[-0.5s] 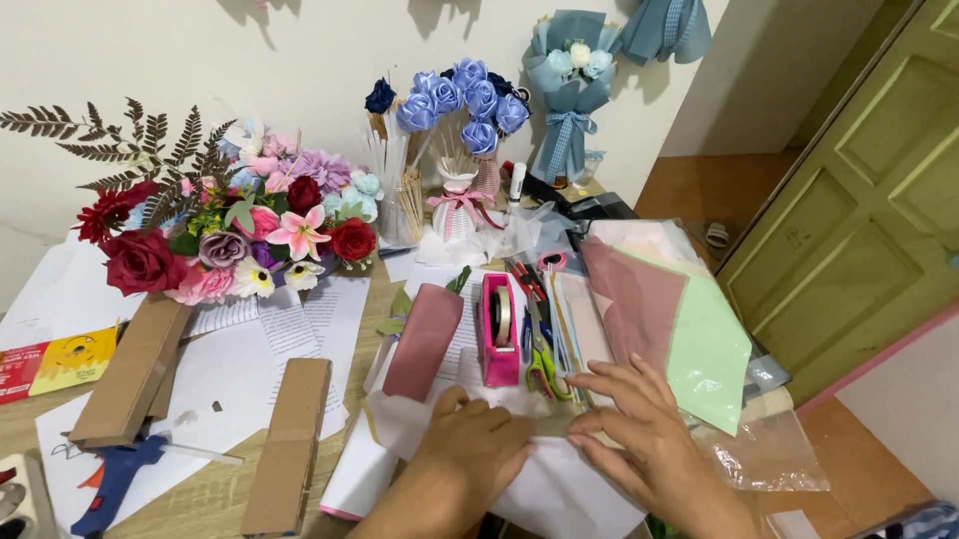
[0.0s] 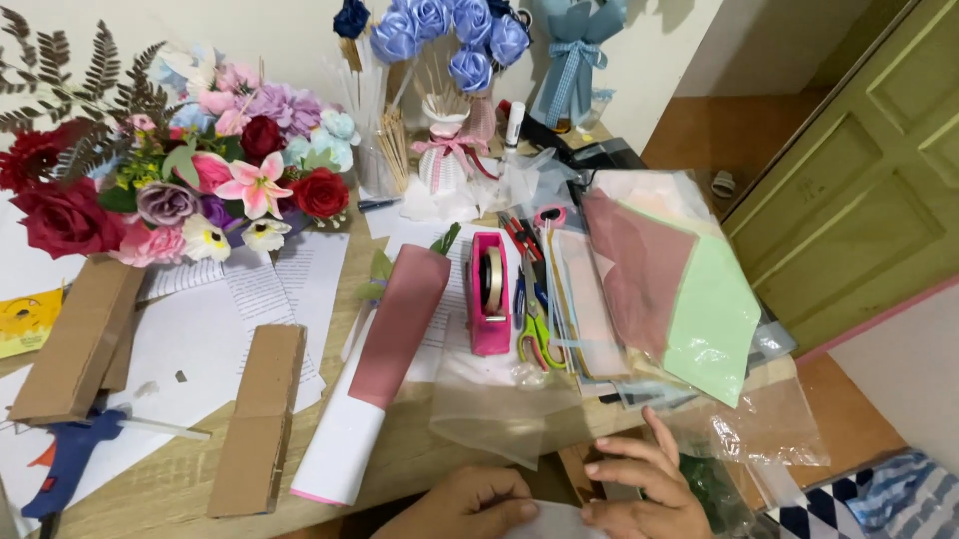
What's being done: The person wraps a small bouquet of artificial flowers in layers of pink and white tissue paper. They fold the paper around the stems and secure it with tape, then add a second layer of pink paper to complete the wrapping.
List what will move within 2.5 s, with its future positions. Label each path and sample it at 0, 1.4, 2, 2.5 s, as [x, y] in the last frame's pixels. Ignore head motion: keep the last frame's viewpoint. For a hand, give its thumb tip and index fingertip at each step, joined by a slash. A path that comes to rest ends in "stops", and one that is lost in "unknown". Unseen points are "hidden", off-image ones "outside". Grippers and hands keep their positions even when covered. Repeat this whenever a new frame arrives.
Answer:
white tissue paper sheet: [551, 523] [442, 495] [453, 488] [453, 490]
left hand: [536, 506]/[519, 524] [386, 471]/[387, 501] [391, 473]/[397, 497] [391, 478]/[398, 502]
right hand: [599, 506]/[587, 518] [528, 370]/[535, 359] [519, 385]/[526, 345] [522, 364]/[537, 329]

